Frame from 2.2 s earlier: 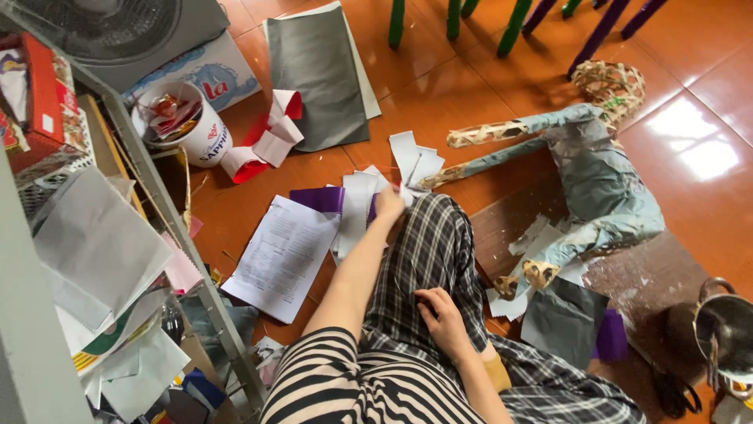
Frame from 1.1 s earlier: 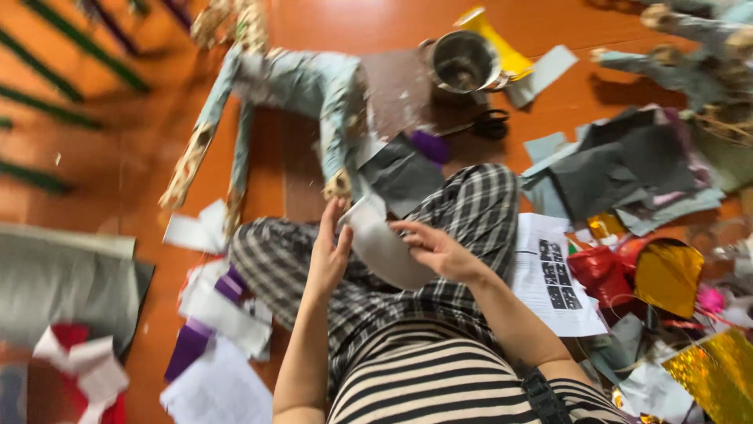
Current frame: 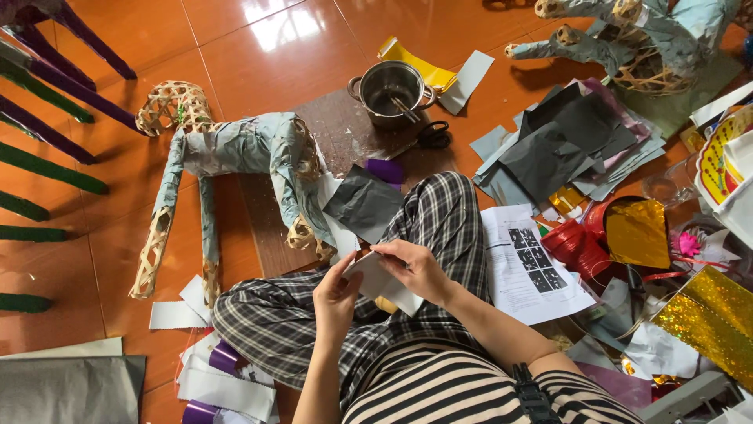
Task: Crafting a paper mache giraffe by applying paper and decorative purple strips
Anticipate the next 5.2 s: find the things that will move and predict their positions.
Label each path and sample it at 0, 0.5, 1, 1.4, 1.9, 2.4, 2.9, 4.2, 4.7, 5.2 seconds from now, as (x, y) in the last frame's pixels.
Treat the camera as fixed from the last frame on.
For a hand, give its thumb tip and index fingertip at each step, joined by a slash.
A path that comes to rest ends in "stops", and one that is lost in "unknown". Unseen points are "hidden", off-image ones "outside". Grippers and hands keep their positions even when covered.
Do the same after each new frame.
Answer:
paper mache giraffe with bamboo frame: (241, 146) (241, 146) (241, 146) (241, 146) (241, 146) (241, 146) (227, 134) (234, 147) (267, 168) (267, 168)
long purple paper strip with white back: (379, 278) (377, 275) (380, 278) (332, 301) (429, 283) (399, 283) stops
long white paper strip: (379, 278) (381, 280) (384, 281) (332, 301) (429, 283) (399, 283) stops
dark gray paper square: (362, 204) (362, 204) (362, 204) (362, 204) (362, 204) (362, 204) (351, 200) (341, 264) (322, 265) (298, 260)
left hand: (363, 274)/(356, 250) (356, 270)/(352, 258) (347, 280)/(348, 276) (258, 267)/(246, 268) (310, 291)/(303, 283) (292, 259)/(295, 257) (307, 253)/(307, 256) (332, 277)/(346, 279) (306, 282)/(319, 275) (288, 268)/(309, 263)
right hand: (378, 262)/(367, 249) (385, 261)/(381, 258) (392, 255)/(392, 255) (395, 350)/(379, 338) (571, 281)/(573, 288) (386, 203)/(390, 196) (382, 189)/(385, 187) (358, 270)/(363, 253) (352, 251)/(359, 242) (344, 271)/(326, 261)

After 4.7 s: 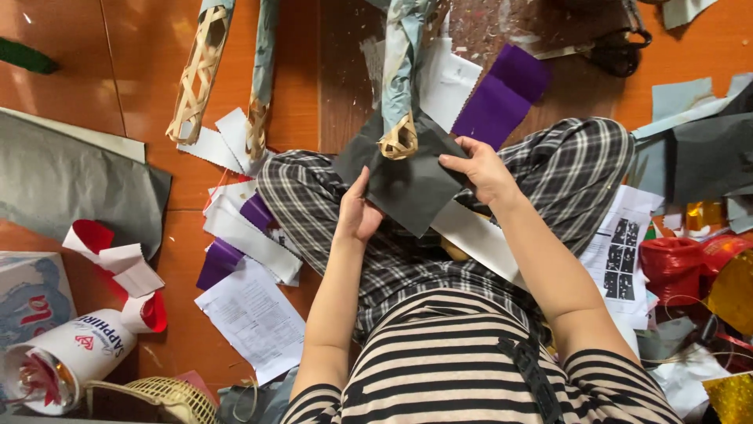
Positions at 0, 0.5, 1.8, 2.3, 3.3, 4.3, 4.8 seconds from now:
paper mache giraffe with bamboo frame: (402, 35) (402, 35) outside outside outside outside outside
long purple paper strip with white back: (488, 244) (488, 244) (488, 244) (488, 244) (488, 244) (488, 244) (531, 284)
dark gray paper square: (402, 177) (377, 159) (402, 136) (406, 152) (394, 155) (383, 164) (392, 170)
left hand: (365, 169)/(381, 164) (353, 150)/(377, 150) (395, 113)/(347, 91) (412, 117)/(374, 83) (410, 125)/(395, 127) (394, 120)/(385, 121) (391, 118)/(379, 119)
right hand: (435, 161)/(446, 151) (424, 192)/(410, 175) (383, 122)/(397, 122) (385, 123)/(391, 125) (398, 146)/(406, 140) (431, 170)/(427, 161) (432, 195)/(437, 198)

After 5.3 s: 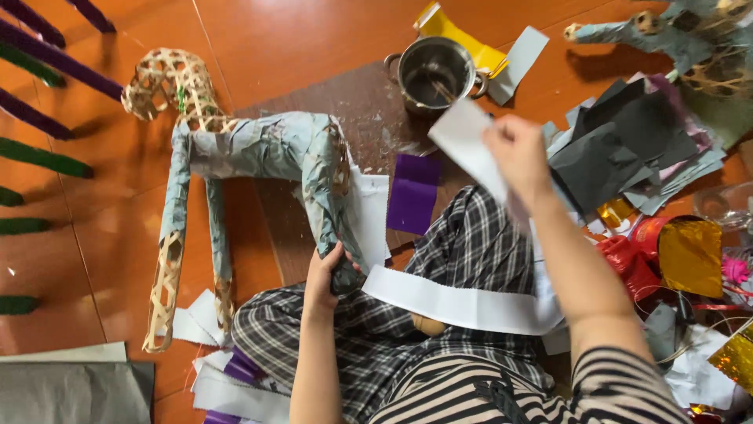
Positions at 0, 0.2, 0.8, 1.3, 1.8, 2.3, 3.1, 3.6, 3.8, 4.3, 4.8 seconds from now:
paper mache giraffe with bamboo frame: (265, 146) (264, 130) (261, 119) (264, 148) (262, 186) (262, 186) (262, 186) (256, 195) (258, 196) (251, 193) (240, 208)
long purple paper strip with white back: (506, 188) (481, 140) (443, 160) (482, 174) (399, 238) (377, 252) (388, 253) (414, 232) (404, 225) (403, 256) (378, 244)
dark gray paper square: (346, 277) (344, 265) (341, 258) (347, 272) (341, 289) (336, 307) (336, 307) (336, 307) (336, 307) (336, 307) (340, 302)
left hand: (341, 240)/(334, 245) (342, 245)/(344, 239) (343, 252)/(344, 245) (340, 237)/(343, 239) (288, 262)/(304, 253) (322, 274)/(322, 275) (326, 283)/(328, 268) (360, 280)/(322, 267) (364, 279)/(329, 267) (344, 284)/(308, 275) (381, 225)/(390, 200)
right hand: (482, 136)/(486, 142) (448, 79)/(452, 75) (410, 101)/(414, 106) (401, 183)/(388, 158) (352, 279)/(327, 271) (376, 285)/(382, 299) (352, 271)/(357, 278) (441, 227)/(443, 243) (362, 279)/(352, 268) (330, 257)/(328, 257) (342, 276)/(351, 248)

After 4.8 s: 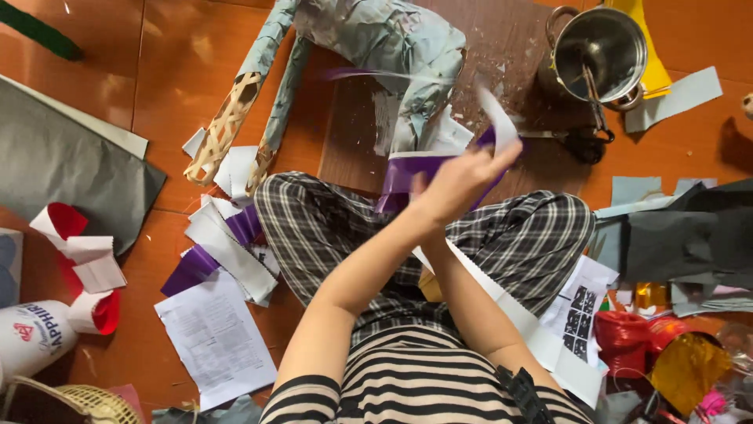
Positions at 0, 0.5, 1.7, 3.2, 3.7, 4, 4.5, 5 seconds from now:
paper mache giraffe with bamboo frame: (379, 39) (371, 16) (362, 27) (376, 18) (385, 22) (393, 22) (393, 23) (380, 19)
long purple paper strip with white back: (435, 171) (440, 155) (413, 147) (451, 133) (399, 176) (409, 156) (435, 110) (416, 128)
dark gray paper square: (406, 205) (398, 201) hidden (396, 211) (394, 220) (398, 221) (407, 222) (400, 219)
left hand: (481, 156)/(517, 136) (420, 169)/(396, 149) (469, 155)/(466, 105) (427, 127)/(392, 79) (424, 156)/(397, 105) (441, 151)/(409, 98) (438, 145)/(452, 109) (438, 150)/(406, 100)
right hand: (404, 181)/(429, 160) (422, 168)/(418, 183) (432, 136)/(433, 139) (438, 133)/(430, 138) (415, 102)/(405, 127) (432, 95)/(407, 100) (463, 93)/(460, 88) (456, 72)/(460, 74)

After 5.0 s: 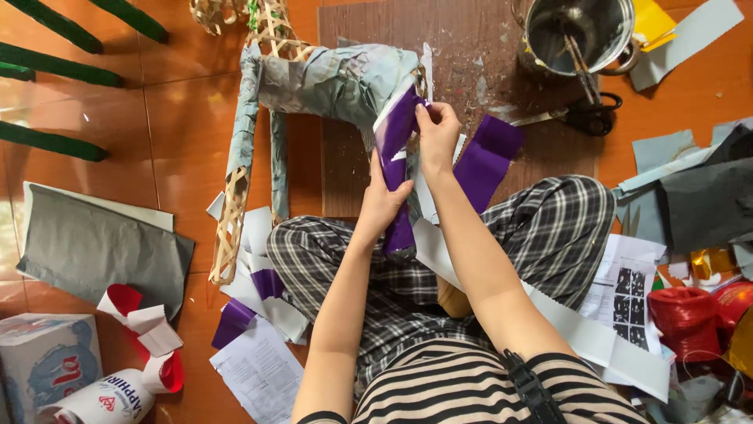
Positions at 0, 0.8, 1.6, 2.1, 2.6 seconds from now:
paper mache giraffe with bamboo frame: (335, 82) (332, 103) (330, 98) (320, 89) (334, 61)
long purple paper strip with white back: (395, 165) (399, 167) (401, 175) (389, 170) (383, 150)
dark gray paper square: (400, 253) (418, 239) (425, 245) (395, 243) (381, 223)
left hand: (416, 182)/(377, 144) (413, 197)/(374, 155) (413, 200)/(375, 160) (265, 232)/(221, 232) (207, 208)/(190, 201)
right hand: (418, 106)/(424, 106) (402, 109)/(410, 96) (409, 98)/(415, 106) (414, 157)/(419, 142) (372, 200)/(378, 175)

